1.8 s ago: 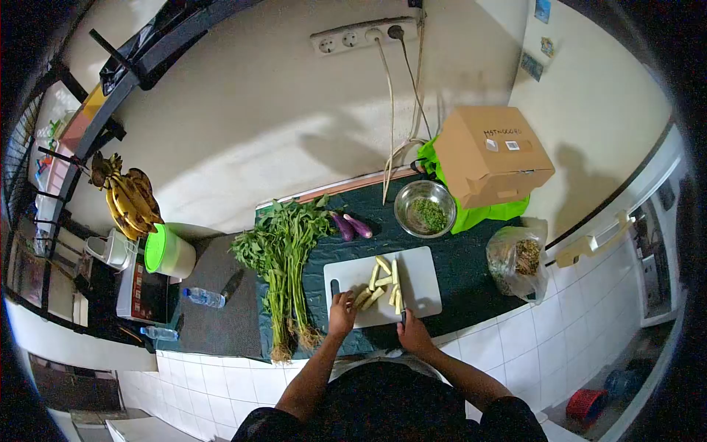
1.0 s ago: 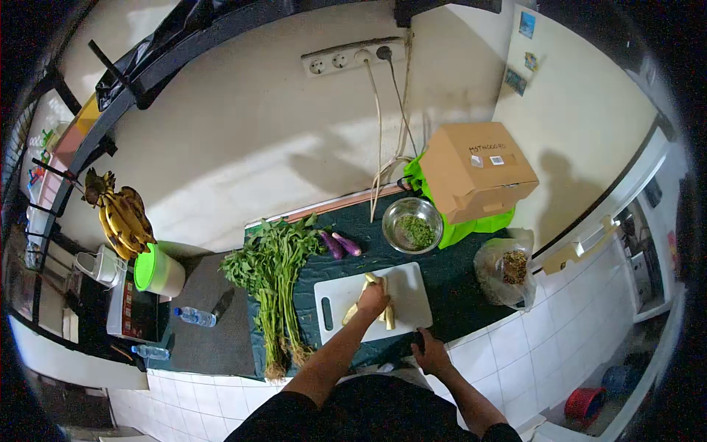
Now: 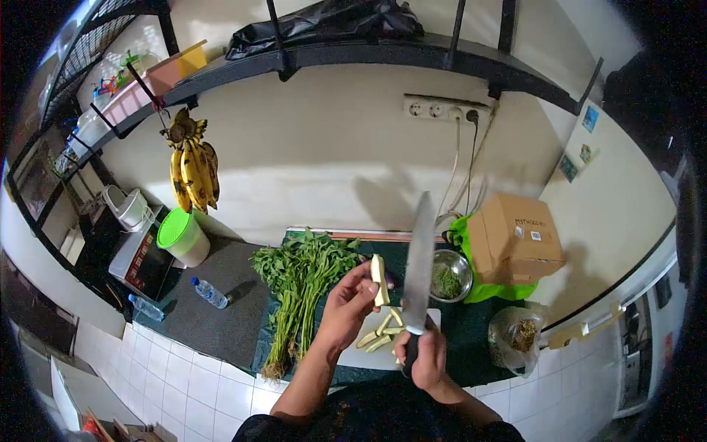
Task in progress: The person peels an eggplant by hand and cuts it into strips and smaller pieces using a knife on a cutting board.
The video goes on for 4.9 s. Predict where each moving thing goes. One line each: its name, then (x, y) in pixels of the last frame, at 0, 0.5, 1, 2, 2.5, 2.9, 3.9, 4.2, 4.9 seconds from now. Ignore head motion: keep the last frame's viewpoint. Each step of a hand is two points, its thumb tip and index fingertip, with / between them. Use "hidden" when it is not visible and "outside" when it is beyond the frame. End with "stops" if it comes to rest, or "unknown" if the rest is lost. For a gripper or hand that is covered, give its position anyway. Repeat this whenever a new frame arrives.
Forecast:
large kitchen knife with black handle: (416, 282) (401, 290) (406, 287) (399, 291) (401, 289) (401, 292) (411, 293) stops
thick peeled eggplant wedge: (379, 280) (396, 292) (393, 287) (400, 292) (395, 292) (395, 292) (404, 293) stops
left hand: (375, 285)/(374, 263) (394, 292)/(392, 268) (388, 284)/(388, 266) (392, 287)/(401, 277) (385, 286)/(390, 276) (385, 285)/(394, 276) (396, 287)/(400, 274) stops
right hand: (429, 329)/(402, 320) (409, 341)/(407, 309) (416, 336)/(411, 303) (410, 335)/(414, 300) (411, 330)/(409, 303) (409, 333)/(408, 303) (417, 332)/(415, 302) stops

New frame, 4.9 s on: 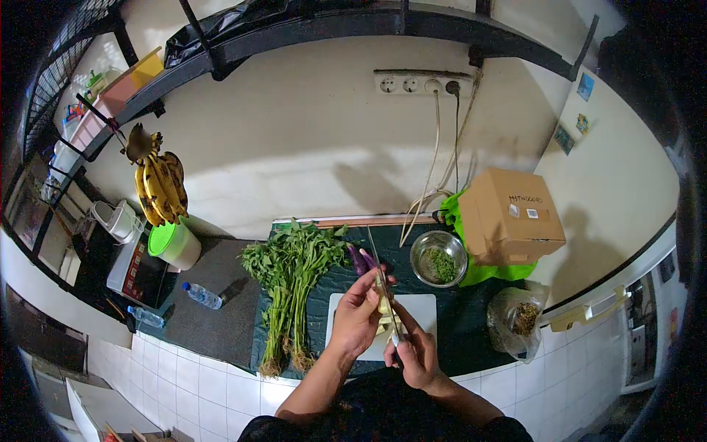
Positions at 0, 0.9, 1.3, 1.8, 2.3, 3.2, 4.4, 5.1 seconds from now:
left hand: (376, 290)/(381, 269) (380, 295)/(383, 272) (379, 297)/(379, 270) (380, 291)/(381, 269) (379, 294)/(381, 271) (386, 298)/(389, 269) (391, 304)/(386, 279) (385, 301)/(391, 281)

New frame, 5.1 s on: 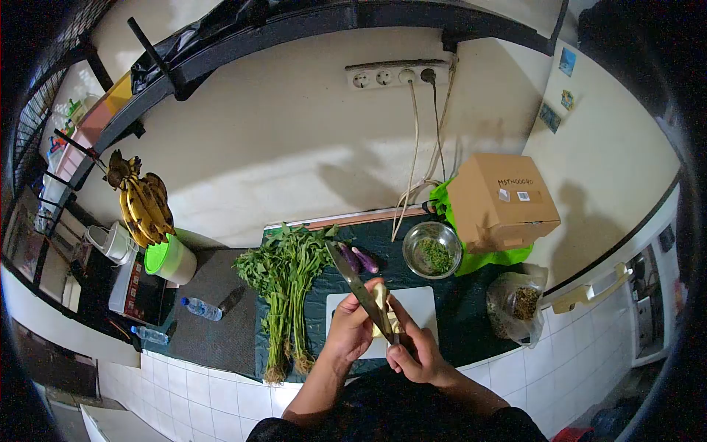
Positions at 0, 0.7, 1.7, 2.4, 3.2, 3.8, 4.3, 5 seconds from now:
large kitchen knife with black handle: (370, 303) (374, 300) (372, 299) (370, 287) (375, 302) stops
thick peeled eggplant wedge: (380, 299) (384, 303) (390, 305) (390, 298) (398, 302) (396, 301) (400, 306) (405, 312)
left hand: (373, 302)/(378, 281) (380, 305)/(383, 286) (381, 304)/(389, 289) (391, 308)/(395, 311) (386, 309)/(392, 298) (388, 312)/(388, 292) (392, 316)/(398, 297) (391, 322)/(397, 305)
right hand: (389, 346)/(390, 301) (389, 349)/(393, 304) (390, 340)/(398, 294) (395, 324)/(416, 279) (400, 343)/(418, 279) stops

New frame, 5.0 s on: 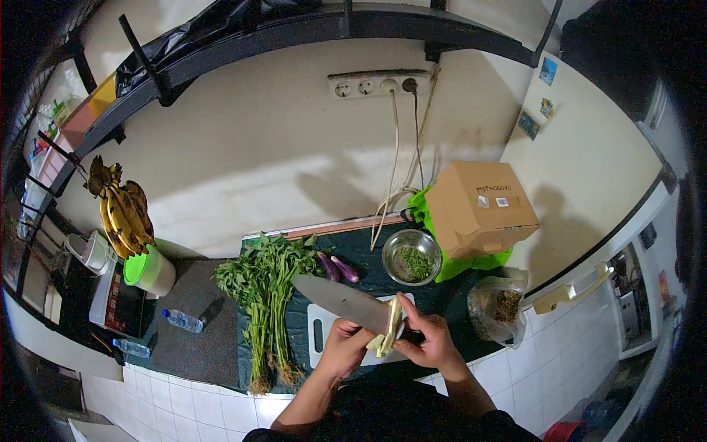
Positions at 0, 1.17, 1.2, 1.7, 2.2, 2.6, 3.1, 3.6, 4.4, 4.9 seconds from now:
large kitchen knife with black handle: (360, 308) (396, 284) (396, 284) (393, 317) (395, 313) (389, 306) (370, 320) (364, 316) stops
thick peeled eggplant wedge: (390, 319) (376, 318) (376, 318) (368, 310) (371, 307) (368, 304) (361, 307) (359, 309) (359, 306) (365, 305)
thin pale eggplant strip: hidden (420, 299) (420, 299) (407, 313) (409, 317) (400, 320) stops
left hand: (377, 330)/(382, 313) (375, 314)/(383, 304) (374, 314)/(382, 304) (363, 315)/(371, 309) (368, 313)/(374, 306) (365, 308)/(362, 289) (358, 312)/(353, 290) (359, 314)/(351, 289) (361, 313)/(349, 286) (366, 317)/(351, 286)
right hand: (389, 347)/(400, 292) (412, 310)/(394, 310) (412, 310)/(394, 313) (403, 320)/(402, 330) (404, 318)/(403, 333) (409, 326)/(395, 331) (389, 349)/(379, 324) (385, 352)/(378, 323) (387, 356)/(378, 324) (384, 359)/(380, 324)

